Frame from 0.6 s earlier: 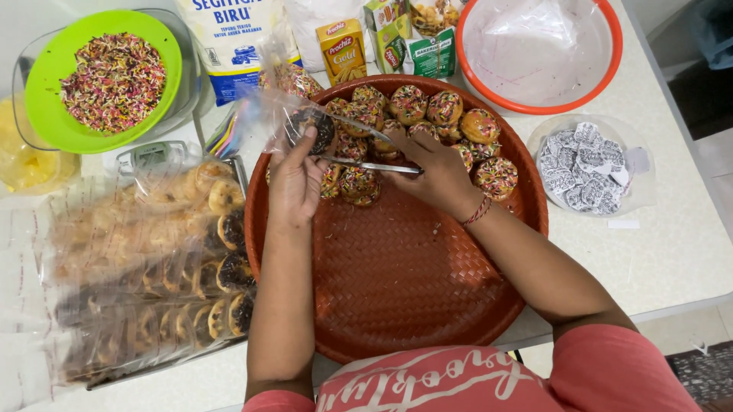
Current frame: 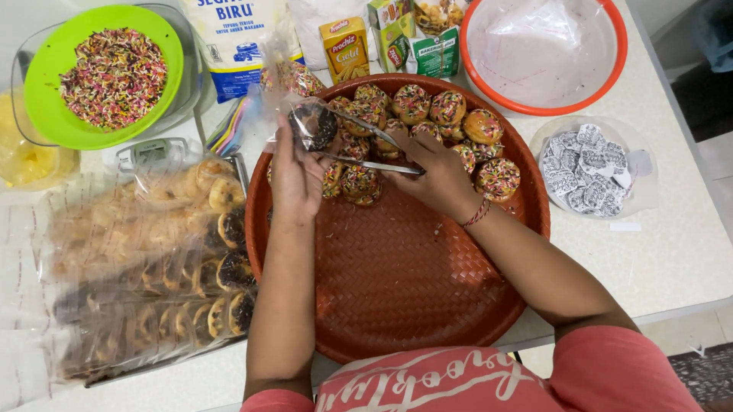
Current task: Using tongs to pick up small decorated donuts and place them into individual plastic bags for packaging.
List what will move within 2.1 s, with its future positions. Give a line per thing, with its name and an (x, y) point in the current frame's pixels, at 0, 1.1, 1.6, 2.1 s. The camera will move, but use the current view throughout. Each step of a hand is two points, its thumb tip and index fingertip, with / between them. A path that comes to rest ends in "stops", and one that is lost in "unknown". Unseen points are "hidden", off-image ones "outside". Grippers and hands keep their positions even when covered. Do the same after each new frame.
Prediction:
chocolate-topped donut: (313, 126) (292, 129) (295, 128) (281, 127)
small clear plastic bag: (286, 119) (275, 125) (281, 124) (266, 123)
left hand: (279, 118)/(301, 111) (278, 122)/(269, 109) (292, 122)/(281, 110) (283, 123)/(272, 108)

